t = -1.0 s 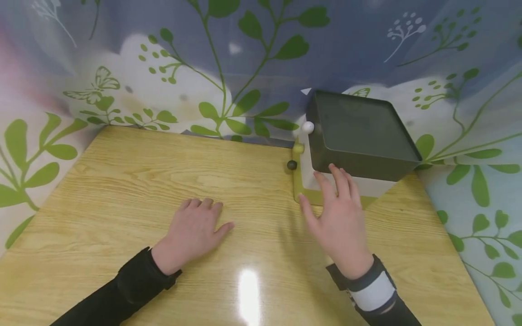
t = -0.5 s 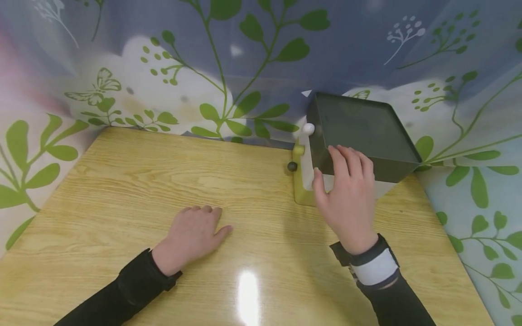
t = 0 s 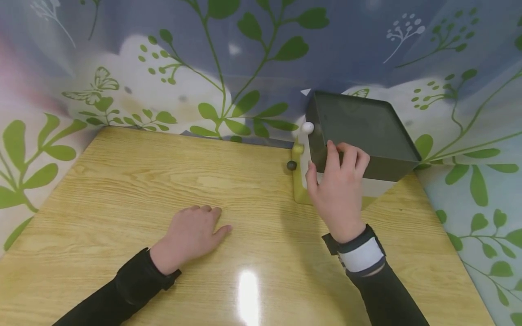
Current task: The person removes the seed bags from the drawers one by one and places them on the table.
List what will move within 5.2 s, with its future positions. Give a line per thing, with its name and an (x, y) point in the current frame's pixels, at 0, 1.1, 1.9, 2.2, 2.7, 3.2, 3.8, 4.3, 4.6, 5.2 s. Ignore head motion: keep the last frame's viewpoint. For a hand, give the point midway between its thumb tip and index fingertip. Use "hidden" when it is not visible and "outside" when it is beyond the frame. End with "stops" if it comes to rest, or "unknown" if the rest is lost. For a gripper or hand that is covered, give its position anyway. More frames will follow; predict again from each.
small three-drawer cabinet: (353, 149) (339, 152) (320, 153) (310, 153) (280, 152) (277, 149) (275, 143) (271, 137) (269, 136) (266, 135)
dark green drawer with white knob: (313, 131) (303, 144) (289, 153) (283, 158) (270, 169) (268, 166) (273, 160) (271, 154) (268, 152) (266, 152)
left hand: (226, 218) (228, 218) (226, 216) (223, 204) (226, 172) (238, 147) (242, 150) (239, 147) (236, 145) (234, 140)
right hand: (317, 154) (320, 166) (320, 176) (320, 179) (316, 177) (312, 171) (314, 157) (310, 149) (308, 149) (306, 148)

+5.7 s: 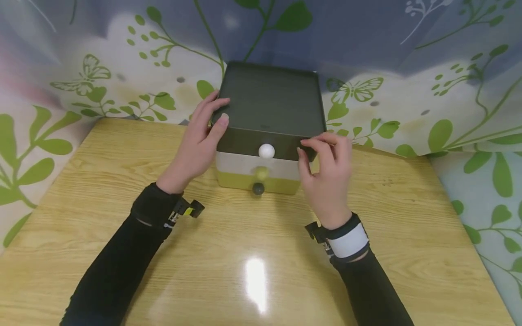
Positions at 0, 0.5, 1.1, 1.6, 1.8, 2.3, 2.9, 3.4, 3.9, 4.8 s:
dark green drawer with white knob: (267, 145) (264, 143) (267, 145) (267, 153) (267, 158) (267, 166) (268, 170) (265, 180) (264, 187) (264, 187)
right hand: (301, 145) (263, 156) (262, 156) (262, 175) (262, 183) (262, 200) (265, 209) (257, 227) (254, 241) (255, 245)

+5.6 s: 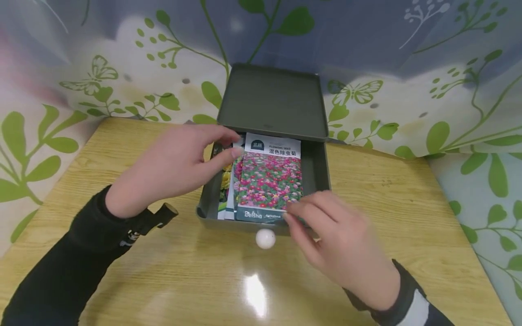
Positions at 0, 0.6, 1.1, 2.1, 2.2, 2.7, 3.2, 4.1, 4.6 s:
seed packet with small pink flowers: (270, 178) (270, 178) (271, 179) (270, 177) (270, 177) (266, 179) (266, 179) (264, 182) (250, 184)
left hand: (241, 149) (246, 184) (240, 193) (256, 176) (255, 176) (246, 176) (253, 171) (242, 190) (224, 192)
right hand: (286, 211) (293, 182) (295, 195) (285, 189) (285, 187) (281, 178) (282, 177) (287, 178) (275, 190)

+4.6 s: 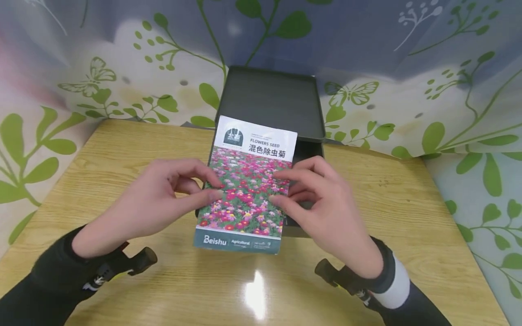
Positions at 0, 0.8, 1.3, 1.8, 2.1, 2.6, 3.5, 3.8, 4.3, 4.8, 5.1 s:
seed packet with small pink flowers: (247, 185) (174, 169) (172, 170) (189, 175) (188, 180) (190, 185) (190, 183) (189, 187) stops
left hand: (222, 192) (154, 179) (157, 173) (180, 178) (180, 179) (187, 183) (187, 181) (186, 180) (192, 167) (213, 162) (237, 170)
right hand: (272, 190) (253, 224) (254, 223) (255, 222) (255, 222) (256, 222) (257, 219) (258, 218) (260, 207) (283, 189) (285, 180)

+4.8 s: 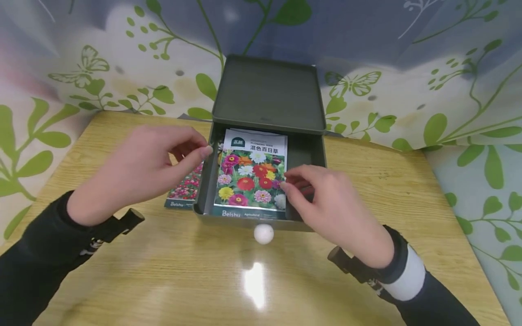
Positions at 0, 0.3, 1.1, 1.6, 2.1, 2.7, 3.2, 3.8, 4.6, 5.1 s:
seed packet with multicolored zinnias: (251, 174) (251, 174) (255, 174) (255, 175) (254, 172) (257, 172) (248, 178) (233, 181) (157, 177) (129, 167)
left hand: (211, 156) (236, 165) (234, 177) (237, 172) (239, 159) (234, 155) (228, 161) (213, 171) (141, 163) (118, 158)
right hand: (282, 184) (284, 174) (284, 180) (283, 180) (282, 173) (289, 173) (284, 179) (268, 192) (258, 212) (257, 213)

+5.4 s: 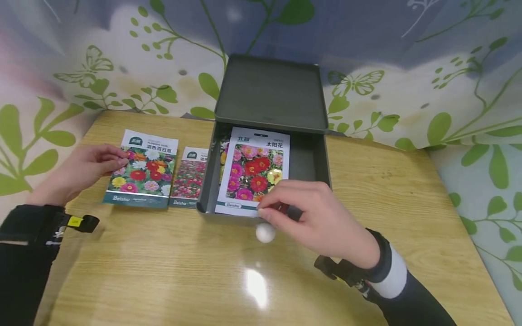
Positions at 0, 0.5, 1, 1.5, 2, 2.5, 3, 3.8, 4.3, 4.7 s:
left hand: (134, 158) (146, 163) (150, 164) (148, 159) (176, 147) (209, 150) (237, 164) (241, 173) (240, 173) (242, 168)
right hand: (260, 212) (260, 213) (261, 213) (262, 211) (265, 203) (271, 198) (275, 180) (273, 175) (277, 175) (279, 177)

